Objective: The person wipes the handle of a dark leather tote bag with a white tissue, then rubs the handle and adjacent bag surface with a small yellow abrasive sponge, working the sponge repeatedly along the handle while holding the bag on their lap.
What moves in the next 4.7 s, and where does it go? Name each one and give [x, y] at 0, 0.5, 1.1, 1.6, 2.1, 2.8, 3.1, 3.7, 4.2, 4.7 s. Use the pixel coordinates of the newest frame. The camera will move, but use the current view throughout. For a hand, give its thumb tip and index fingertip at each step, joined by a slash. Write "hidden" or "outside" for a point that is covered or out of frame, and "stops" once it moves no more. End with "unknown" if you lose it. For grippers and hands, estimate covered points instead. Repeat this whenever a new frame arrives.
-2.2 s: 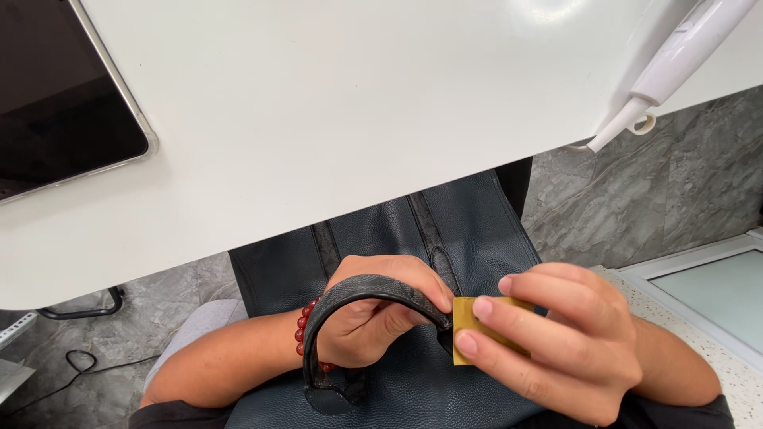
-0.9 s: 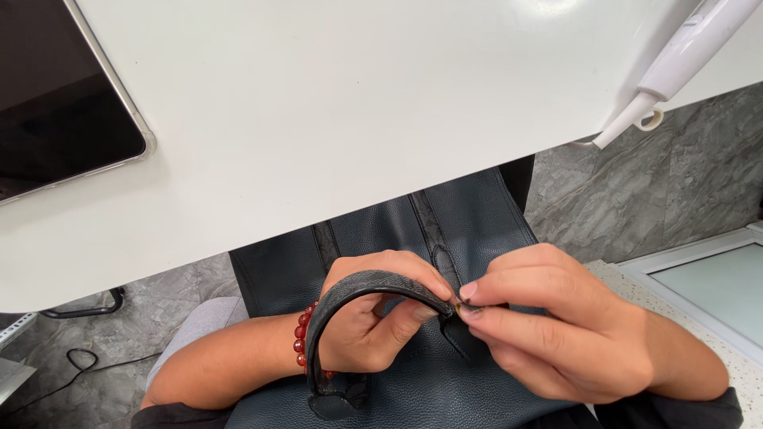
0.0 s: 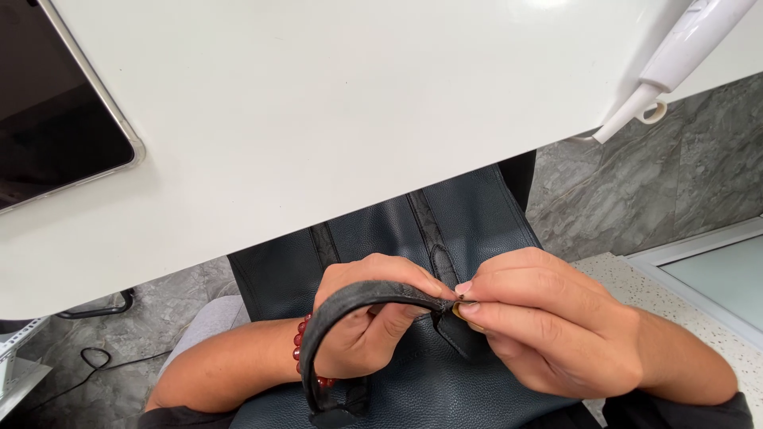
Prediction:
dark leather tote bag: [386, 241] [394, 242] [400, 245] [400, 246] [404, 245] [412, 245] stops
small yellow abrasive sponge: [459, 309] [462, 308] [470, 288] [457, 296] [457, 294] [452, 297] [451, 294] [460, 295] [466, 313] [468, 313]
left hand: [424, 302]/[436, 286] [418, 300]/[433, 289] [411, 303]/[427, 288] [423, 305]/[429, 290] [418, 304]/[427, 285] [412, 317]/[424, 295] [409, 309]/[421, 291] [406, 303]/[424, 295] [416, 313]/[432, 305] [419, 314]/[433, 303]
right hand: [468, 309]/[472, 296] [472, 312]/[471, 293] [491, 298]/[484, 284] [481, 307]/[468, 292] [481, 308]/[470, 291] [472, 312]/[470, 292] [472, 308]/[469, 288] [486, 301]/[476, 287] [479, 322]/[477, 302] [480, 323]/[481, 305]

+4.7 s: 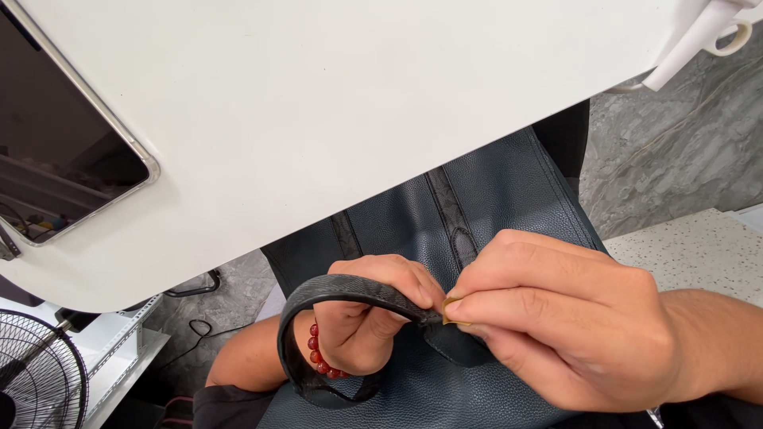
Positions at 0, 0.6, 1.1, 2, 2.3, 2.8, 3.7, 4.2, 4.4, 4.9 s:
small yellow abrasive sponge: [449, 312] [454, 293] [454, 329] [445, 331] [443, 329] [442, 327] [437, 343] [436, 330] [453, 315] [443, 325]
left hand: [409, 309]/[429, 297] [398, 312]/[420, 299] [402, 321]/[417, 320] [409, 348]/[415, 328] [407, 346]/[414, 326] [411, 350]/[406, 336] [422, 342]/[411, 327] [411, 343]/[410, 320] [407, 345]/[419, 322] [402, 320]/[420, 311]
right hand: [466, 322]/[459, 304] [480, 303]/[470, 287] [482, 333]/[463, 317] [471, 329]/[457, 317] [471, 333]/[455, 314] [459, 330]/[457, 317] [458, 339]/[457, 324] [457, 331]/[453, 317] [475, 317]/[471, 308] [471, 331]/[458, 319]

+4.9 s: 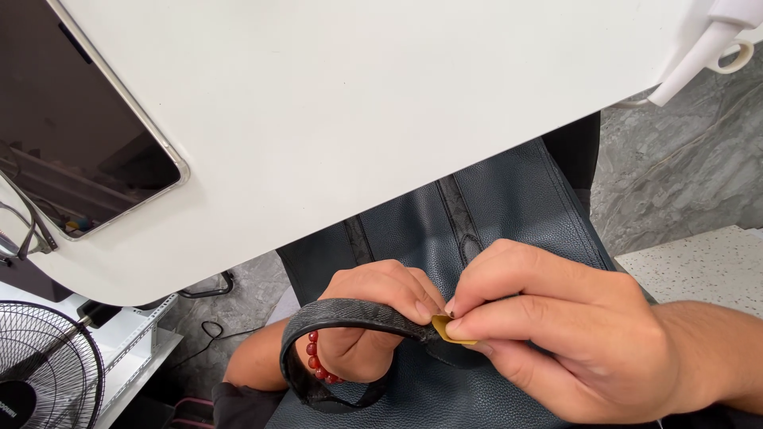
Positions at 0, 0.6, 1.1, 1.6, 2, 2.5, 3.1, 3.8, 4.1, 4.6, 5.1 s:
small yellow abrasive sponge: [446, 329] [443, 327] [449, 322] [446, 319] [454, 317] [451, 318] [463, 296] [439, 306] [432, 304] [440, 302] [456, 318]
left hand: [407, 323]/[424, 315] [412, 322]/[420, 303] [412, 315]/[421, 294] [419, 310]/[427, 288] [423, 310]/[425, 289] [427, 309]/[428, 288] [395, 301]/[411, 288] [405, 309]/[422, 297] [404, 320]/[419, 300] [404, 317]/[420, 292] [379, 319]/[408, 323]
right hand: [474, 336]/[461, 323] [462, 331]/[457, 317] [467, 323]/[462, 314] [467, 319]/[458, 306] [475, 321]/[463, 311] [474, 321]/[463, 308] [481, 309]/[473, 291] [457, 323]/[451, 300] [450, 322]/[447, 297] [454, 322]/[449, 298] [474, 336]/[471, 308]

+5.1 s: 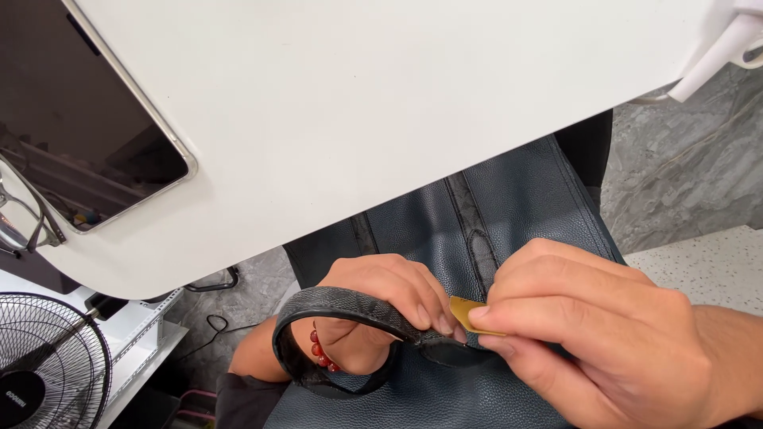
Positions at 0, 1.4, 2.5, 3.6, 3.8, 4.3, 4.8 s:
small yellow abrasive sponge: [467, 315] [455, 313] [445, 319] [454, 312] [463, 300] [477, 284] [451, 299]
left hand: [389, 313]/[417, 319] [431, 315]/[425, 307] [430, 324]/[422, 304] [437, 317]/[428, 301] [433, 306]/[423, 291] [415, 298]/[412, 283] [422, 311]/[414, 290]
right hand: [484, 333]/[483, 304] [458, 330]/[461, 314] [456, 327]/[454, 301] [469, 327]/[464, 300] [470, 319]/[466, 292] [504, 296]/[502, 267] [466, 320]/[462, 294]

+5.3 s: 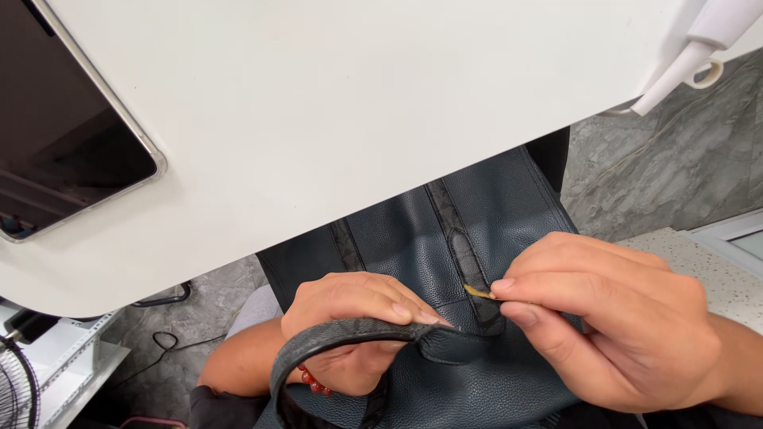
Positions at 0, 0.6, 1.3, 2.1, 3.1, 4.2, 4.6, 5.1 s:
dark leather tote bag: [409, 249] [426, 242] [441, 244] [444, 246] [433, 260] [422, 261] [418, 262] [387, 268]
small yellow abrasive sponge: [480, 292] [476, 307] [474, 338] [486, 333] [503, 360] [492, 340] [453, 349] [443, 328]
left hand: [408, 325]/[405, 308] [387, 333]/[398, 315] [365, 370]/[389, 351] [395, 367]/[390, 357] outside [389, 386]/[393, 372] [407, 360]/[400, 343] [419, 345]/[408, 335]
right hand: [508, 304]/[507, 279] [485, 330]/[493, 306] [492, 366]/[494, 338] [488, 362]/[492, 347] [496, 395]/[503, 376] [491, 358]/[504, 342] [455, 366]/[466, 348] [444, 341]/[448, 332]

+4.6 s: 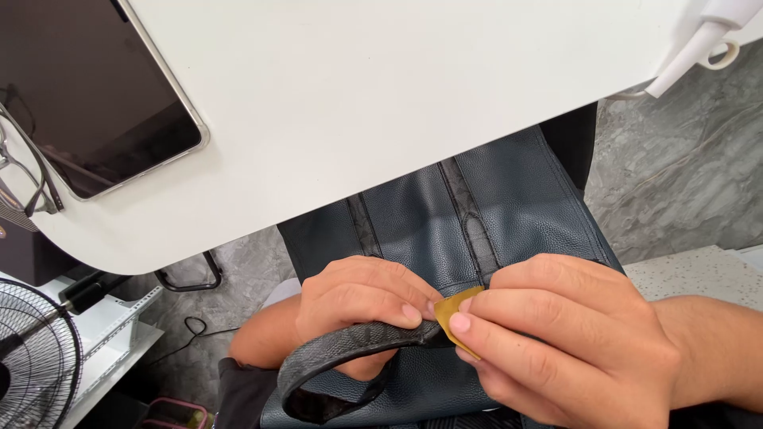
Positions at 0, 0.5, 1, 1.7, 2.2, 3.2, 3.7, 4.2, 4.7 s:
dark leather tote bag: [427, 236] [398, 242] [384, 242] [392, 243] [404, 243] [400, 238] [404, 239] [408, 238] [410, 236]
small yellow abrasive sponge: [455, 313] [447, 297] [441, 301] [444, 290] [444, 297] [450, 292] [450, 290] stops
left hand: [413, 326]/[407, 310] [425, 316]/[414, 303] [413, 306]/[402, 293] [419, 310]/[409, 291] [421, 311]/[414, 291] [423, 319]/[412, 295] [428, 317]/[414, 296] [425, 316]/[412, 292] [422, 315]/[414, 295]
right hand: [458, 332]/[467, 310] [449, 311]/[452, 298] [442, 309]/[438, 298] [442, 302]/[446, 288] [443, 318]/[448, 293] [453, 316]/[449, 297] [454, 294]/[457, 281] [450, 302]/[454, 286] [478, 302]/[468, 278]

